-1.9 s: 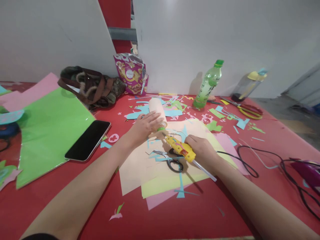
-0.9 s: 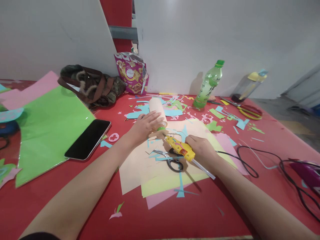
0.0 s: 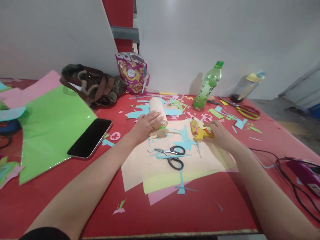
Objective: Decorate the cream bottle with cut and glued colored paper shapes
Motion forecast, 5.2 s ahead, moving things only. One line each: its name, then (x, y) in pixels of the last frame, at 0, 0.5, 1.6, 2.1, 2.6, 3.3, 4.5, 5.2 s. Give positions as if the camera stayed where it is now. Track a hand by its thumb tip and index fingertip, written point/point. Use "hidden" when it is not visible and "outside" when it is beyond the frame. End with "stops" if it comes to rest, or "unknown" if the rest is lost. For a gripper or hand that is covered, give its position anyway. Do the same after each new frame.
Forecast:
cream bottle: (158, 113) (158, 112) (160, 115) (164, 115) stops
yellow glue gun: (199, 132) (215, 134) stops
left hand: (155, 126)/(163, 119) (156, 125)/(164, 118) (160, 117)/(163, 108) (164, 121)/(166, 109) (166, 122)/(167, 109) stops
right hand: (206, 136)/(204, 128) (160, 148)/(154, 148) (175, 121)/(171, 126) (178, 121)/(175, 124) (176, 122)/(173, 125) (176, 121)/(173, 125) (176, 121)/(174, 125) (175, 123)/(175, 119)

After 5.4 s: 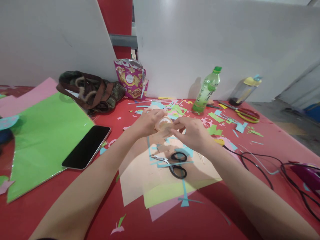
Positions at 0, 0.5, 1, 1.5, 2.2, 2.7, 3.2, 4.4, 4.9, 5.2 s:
cream bottle: (163, 123) (163, 123) (163, 124) (163, 123) (155, 116) (154, 116) (157, 120) stops
black-handled scissors: (172, 163) (172, 163) (172, 163) (172, 163) (172, 163) (172, 163) (173, 163) (188, 152) stops
small cream paper cutout: (164, 133) (164, 132) (164, 132) (164, 132) (159, 135) (158, 135) hidden (158, 137) stops
left hand: (165, 129)/(167, 116) (165, 129)/(167, 116) (166, 129)/(167, 116) (165, 128)/(167, 114) (155, 124)/(163, 122) (151, 119)/(162, 116) (158, 134)/(163, 136) (142, 148)/(137, 141) (134, 139)/(136, 136) (151, 196)/(156, 180)
right hand: (173, 130)/(174, 129) (173, 130)/(174, 130) (173, 130)/(175, 130) (174, 129)/(174, 129) (179, 125)/(177, 121) (191, 135)/(185, 136) (183, 166)/(175, 164) (174, 190)/(170, 171) (173, 189)/(170, 187) (173, 190)/(171, 187)

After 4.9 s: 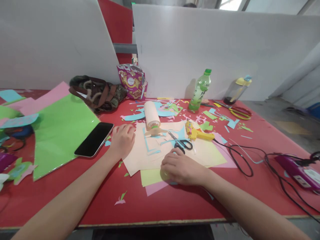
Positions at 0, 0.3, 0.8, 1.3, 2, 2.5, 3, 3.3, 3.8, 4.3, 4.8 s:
yellow paper sheet: (156, 177) (156, 177) (156, 177) (172, 150) (195, 102) (206, 80) (165, 126) (156, 137) (153, 140) (166, 161) (169, 159)
peach paper sheet: (158, 155) (158, 155) (158, 155) (162, 139) (155, 133) (193, 170) stops
left hand: (134, 133)/(136, 131) (148, 178)/(153, 166) (152, 166)/(151, 168) (147, 150)/(153, 146) (139, 142)/(146, 140) (148, 156)/(156, 157) (148, 143)/(154, 146) (145, 146)/(150, 142) (143, 137)/(147, 134) (157, 148)/(158, 144) (156, 146)/(156, 140)
right hand: (167, 173)/(164, 172) (167, 174)/(165, 171) (167, 167)/(166, 169) (184, 145)/(182, 153) unknown

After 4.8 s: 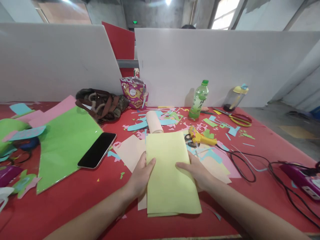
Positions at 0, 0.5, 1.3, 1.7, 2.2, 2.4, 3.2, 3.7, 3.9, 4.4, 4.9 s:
yellow paper sheet: (170, 172) (171, 172) (171, 172) (169, 172) (162, 166) (162, 168) (165, 175) (165, 179) (164, 180) (165, 178) (162, 152)
left hand: (157, 156)/(157, 150) (158, 158)/(157, 150) (159, 158)/(157, 150) (158, 157)/(155, 150) (151, 153)/(148, 145) (152, 154)/(150, 146) (155, 158)/(155, 148) stops
right hand: (175, 163)/(176, 150) (174, 164)/(177, 150) (173, 165)/(177, 151) (175, 166)/(177, 150) (178, 160)/(182, 159) (178, 159)/(180, 158) (181, 150)/(183, 158) (184, 149)/(189, 155) (186, 149)/(190, 152) (196, 145)/(190, 143) (190, 153)/(183, 154)

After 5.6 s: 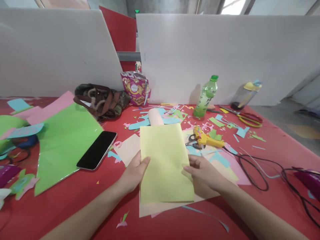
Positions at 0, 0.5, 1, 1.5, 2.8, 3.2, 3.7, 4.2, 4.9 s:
yellow paper sheet: (165, 163) (167, 167) (169, 168) (171, 174) (173, 191) (171, 194) (172, 196) (173, 191) (190, 198)
left hand: (152, 154)/(152, 146) (155, 157)/(157, 152) (156, 157)/(160, 154) (159, 164)/(162, 160) (161, 165)/(162, 162) (161, 167)/(163, 166) (163, 170)/(166, 168) (161, 165)/(163, 162) (162, 165)/(163, 152)
right hand: (182, 168)/(177, 166) (181, 168)/(181, 167) (184, 160)/(183, 170) (187, 156)/(188, 165) (185, 158)/(186, 165) (186, 155)/(193, 164) (190, 152)/(192, 159) (192, 151)/(191, 152) (182, 158)/(180, 161)

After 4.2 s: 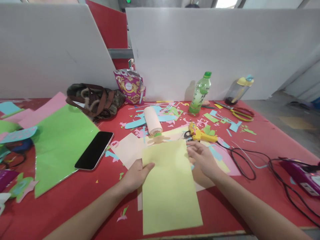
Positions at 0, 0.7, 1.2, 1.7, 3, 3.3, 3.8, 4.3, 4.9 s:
yellow paper sheet: (169, 185) (184, 190) (182, 195) (172, 197) (152, 202) (150, 199) (159, 202) (166, 196) (175, 191)
left hand: (157, 162)/(159, 158) (157, 162)/(159, 150) (157, 163)/(158, 165) (147, 165)/(148, 170) (148, 170)/(150, 178) (145, 169)/(147, 177) (158, 170)/(159, 175) (158, 168)/(155, 176) (140, 165)/(139, 174)
right hand: (186, 148)/(186, 148) (177, 154)/(175, 157) (164, 163)/(162, 166) (172, 164)/(168, 170) (176, 168)/(172, 173) (185, 162)/(183, 169) (167, 170)/(166, 173) (174, 166)/(171, 170) (180, 160)/(178, 167)

